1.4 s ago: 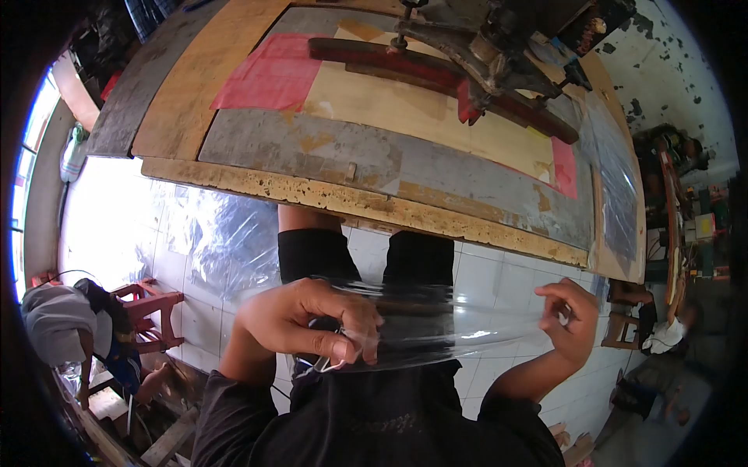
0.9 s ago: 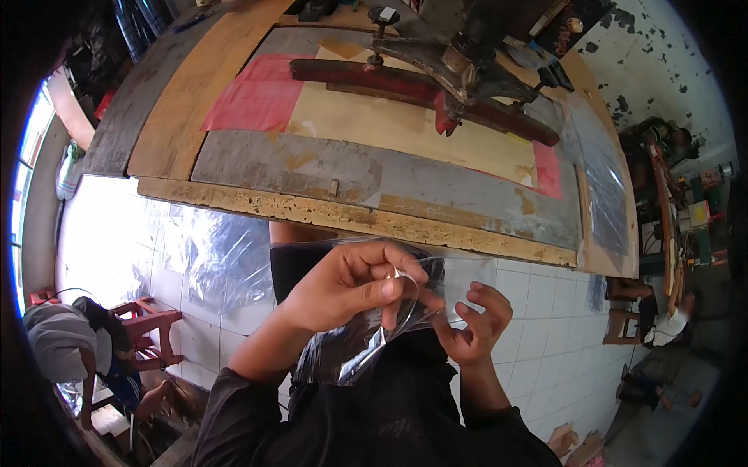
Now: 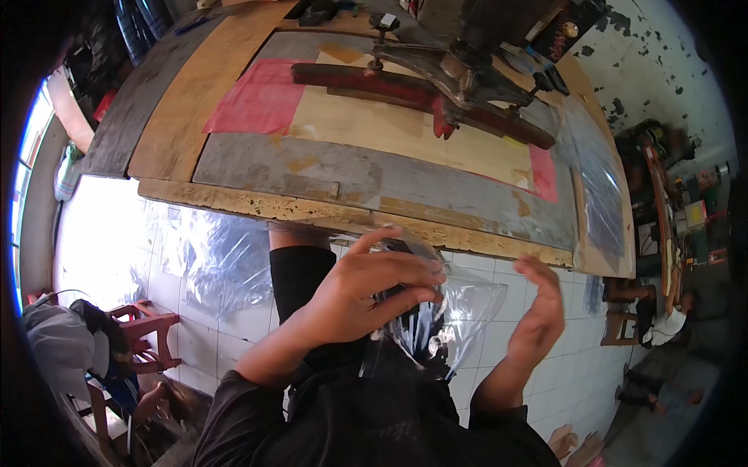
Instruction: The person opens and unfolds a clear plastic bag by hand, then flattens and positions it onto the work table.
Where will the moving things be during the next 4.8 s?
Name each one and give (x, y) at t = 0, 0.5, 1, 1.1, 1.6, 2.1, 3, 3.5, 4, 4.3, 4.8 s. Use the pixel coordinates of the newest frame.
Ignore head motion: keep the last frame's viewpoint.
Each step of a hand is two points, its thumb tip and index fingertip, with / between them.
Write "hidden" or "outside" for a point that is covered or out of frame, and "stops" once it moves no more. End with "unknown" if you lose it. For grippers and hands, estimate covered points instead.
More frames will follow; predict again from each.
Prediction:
clear plastic bag: (430, 309) (431, 314) (431, 311) (431, 311) (434, 303) (438, 296) (460, 281) (426, 217) stops
left hand: (426, 300)/(432, 284) (428, 301)/(431, 284) (427, 290)/(438, 275) (428, 290)/(440, 276) (431, 290)/(439, 277) (385, 278)/(380, 241) (363, 204)/(360, 180) (351, 146)/(352, 133) (352, 160)/(350, 121) (350, 164)/(349, 127) (344, 168)/(346, 138)
right hand: (536, 326)/(522, 271) (437, 302)/(444, 269) (441, 291)/(450, 263) (442, 291)/(453, 261) (447, 285)/(454, 264) (502, 276)/(509, 267) (569, 222)/(565, 224) (508, 178)/(508, 183) (514, 178)/(512, 183) (516, 179)/(513, 183) (516, 186)/(514, 183)

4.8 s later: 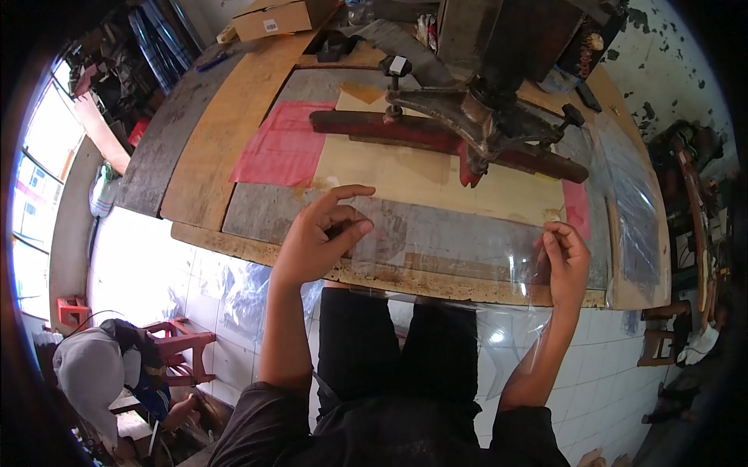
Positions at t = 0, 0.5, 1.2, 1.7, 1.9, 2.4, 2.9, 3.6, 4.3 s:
left hand: (366, 227)/(368, 195) (365, 228)/(366, 195) (360, 220)/(359, 183) (357, 216)/(357, 180) (356, 215)/(356, 178) (357, 215)/(356, 178) (365, 229)/(365, 191) (368, 234)/(367, 195) (367, 226)/(366, 195)
right hand: (546, 232)/(544, 228) (547, 236)/(547, 222) (557, 261)/(555, 246) (546, 248)/(548, 237) (545, 252)/(550, 228) (546, 255)/(551, 231) (538, 242)/(542, 223) stops

